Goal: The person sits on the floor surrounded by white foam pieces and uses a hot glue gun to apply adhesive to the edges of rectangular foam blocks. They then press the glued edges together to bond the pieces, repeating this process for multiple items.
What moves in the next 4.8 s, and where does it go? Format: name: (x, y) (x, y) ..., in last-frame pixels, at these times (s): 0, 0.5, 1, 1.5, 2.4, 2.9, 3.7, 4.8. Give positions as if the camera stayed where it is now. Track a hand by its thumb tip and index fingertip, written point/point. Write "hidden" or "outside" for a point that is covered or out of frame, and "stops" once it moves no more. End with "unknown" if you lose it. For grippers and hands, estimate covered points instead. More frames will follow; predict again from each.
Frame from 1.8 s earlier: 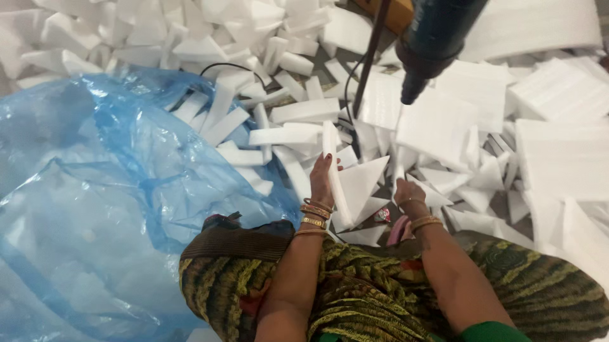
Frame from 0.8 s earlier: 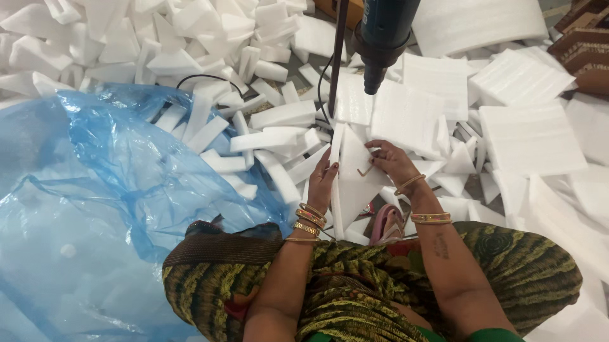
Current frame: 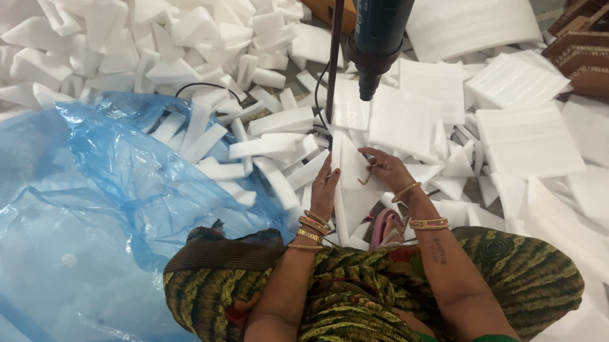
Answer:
white foam strip with attached triangle: (339, 190) (351, 160) (351, 178) (344, 197) (308, 186) (318, 176) (342, 164) (329, 188)
white foam triangle with slit: (360, 179) (373, 155) (374, 170) (364, 178) (329, 163) (337, 157) (356, 166) (345, 193)
left hand: (338, 171)/(332, 154) (344, 124)/(352, 116) (341, 149)/(345, 134) (339, 174)/(333, 151) (292, 157)/(285, 144) (291, 158)/(284, 147) (339, 133)/(338, 124) (306, 158)/(312, 143)
right hand: (369, 170)/(360, 151) (382, 135)/(372, 117) (384, 153)/(374, 131) (367, 169)/(359, 143) (380, 156)/(376, 139) (338, 191)/(332, 177) (364, 159)/(361, 149) (337, 180)/(336, 162)

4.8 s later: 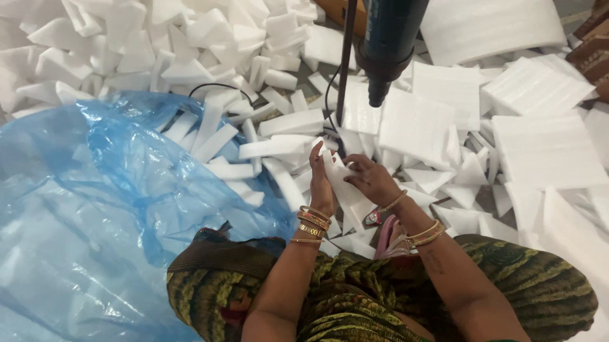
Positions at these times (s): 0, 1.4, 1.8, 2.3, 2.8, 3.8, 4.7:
white foam strip with attached triangle: (338, 188) (337, 210) (337, 144) (348, 160) (357, 189) (361, 202) (356, 178)
white foam triangle with slit: (354, 194) (367, 178) (372, 156) (356, 138) (378, 162) (375, 187) (375, 161)
left hand: (315, 158)/(321, 143) (344, 175)/(352, 171) (328, 170)/(335, 169) (341, 172)/(339, 170) (338, 173)/(338, 162) (361, 189)/(356, 167) (355, 164)/(354, 139)
right hand: (346, 181)/(345, 162) (388, 173)/(382, 151) (386, 162)/(389, 150) (351, 188)/(352, 173) (407, 144)/(412, 127) (373, 164)/(363, 158) (375, 131)/(358, 129)

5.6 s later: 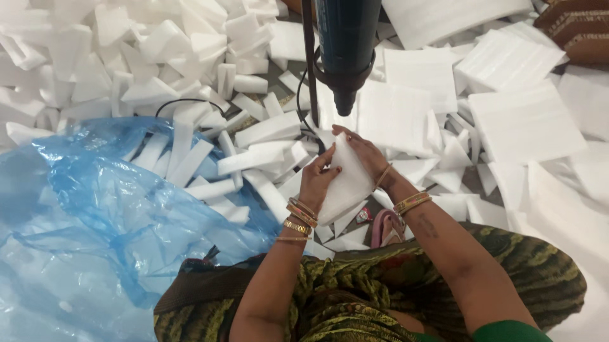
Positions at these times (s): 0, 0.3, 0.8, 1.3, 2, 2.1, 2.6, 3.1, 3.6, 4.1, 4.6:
white foam strip with attached triangle: (344, 183) (347, 207) (346, 217) (347, 215) (319, 187) (313, 189) (324, 195) (342, 201) (346, 203) (338, 165) (333, 146)
white foam triangle with slit: (358, 168) hidden hidden hidden (329, 174) (328, 166) (341, 172) (357, 183) (360, 183) (356, 145) (353, 137)
left hand: (340, 171)/(334, 147) (345, 193)/(341, 168) (346, 205)/(343, 178) (345, 204)/(344, 176) (285, 168)/(297, 158) (292, 170)/(299, 161) (315, 186)/(303, 158) (339, 195)/(333, 168) (344, 198)/(339, 170) (335, 157)/(335, 130) (329, 137)/(326, 111)
right hand: (348, 139)/(334, 129) (352, 163)/(339, 150) (353, 172)/(338, 160) (370, 152)/(344, 139) (338, 197)/(329, 168) (339, 199)/(320, 184) (359, 164)/(346, 152) (355, 163)/(345, 152) (356, 160)/(342, 154) (355, 121)/(338, 117) (348, 107)/(336, 104)

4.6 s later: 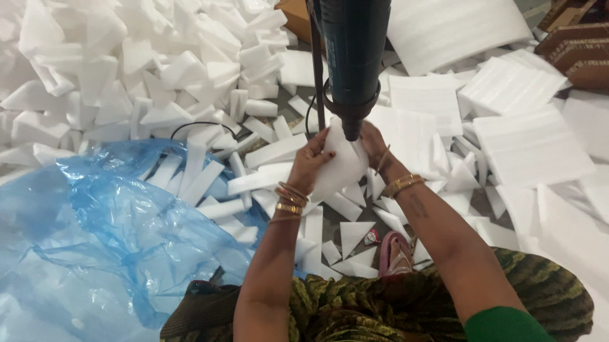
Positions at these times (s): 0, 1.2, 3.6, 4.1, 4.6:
white foam strip with attached triangle: (338, 163) (364, 232) hidden hidden hidden
white foam strip: (266, 202) (266, 202) (266, 202) (266, 202) (280, 197)
left hand: (334, 155)/(331, 129) (367, 222)/(363, 192) outside/(423, 337) (289, 186)/(278, 178) (293, 211)/(270, 206)
right hand: (352, 125)/(341, 123) (379, 179)/(356, 165) (388, 209)/(390, 199) (399, 209)/(405, 199) (396, 210)/(398, 198)

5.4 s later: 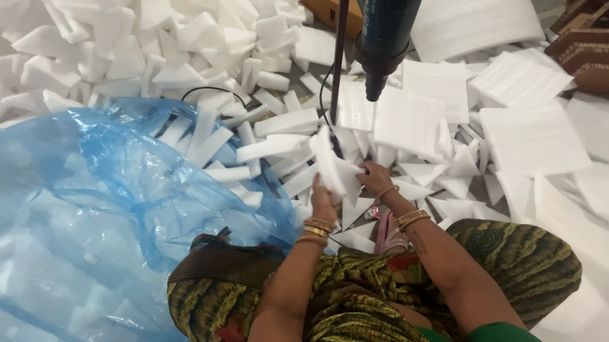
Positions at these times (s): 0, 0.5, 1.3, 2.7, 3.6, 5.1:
white foam strip: (326, 166) (347, 166) (338, 174) (358, 192) (398, 155) (328, 165)
white foam triangle: (350, 179) (358, 165) (358, 187) (369, 169) (382, 141) (333, 189)
left hand: (327, 192)/(317, 174) (345, 183)/(349, 177) (333, 168)/(347, 164) (345, 182)/(344, 154) (357, 138)/(361, 118) (298, 173)/(307, 173)
right hand: (357, 175)/(360, 167) (352, 189)/(363, 174) (356, 189)/(360, 182) (378, 173)/(370, 150) (386, 137)/(379, 132) (345, 193)/(341, 186)

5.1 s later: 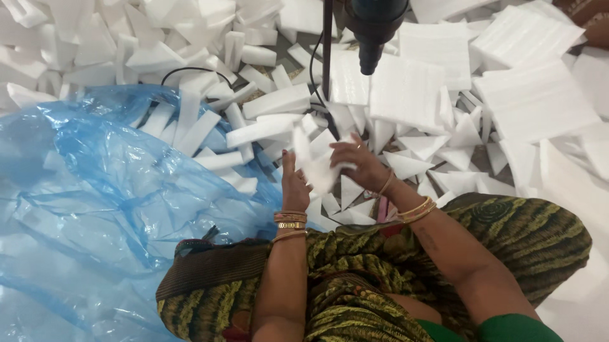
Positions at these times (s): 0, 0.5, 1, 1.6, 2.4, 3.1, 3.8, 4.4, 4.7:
white foam strip: (306, 161) (299, 173) (304, 165) (313, 171) (325, 165) (334, 171) (333, 179) (339, 172) (348, 151)
white foam triangle: (324, 171) (321, 176) (330, 178) (337, 186) (345, 200) (349, 198) (352, 199) (359, 191) (369, 161)
white foam triangle: (350, 191) (350, 191) hidden hidden (340, 166) (355, 166) (352, 157) (356, 146) (366, 115)
left hand: (286, 156)/(295, 155) (296, 157)/(281, 148) (307, 155)/(295, 147) (316, 159)/(303, 150) (329, 165)/(317, 146) (336, 169)/(328, 146) (330, 163)/(328, 148) (335, 153)/(334, 138) (343, 118)/(344, 105)
right hand: (337, 173)/(332, 166) (357, 188)/(351, 174) (358, 200)/(346, 191) (363, 198)/(361, 195) (342, 169)/(341, 154) (361, 170)/(351, 156) (366, 163)/(357, 141) (367, 153)/(358, 130) (377, 116)/(366, 97)

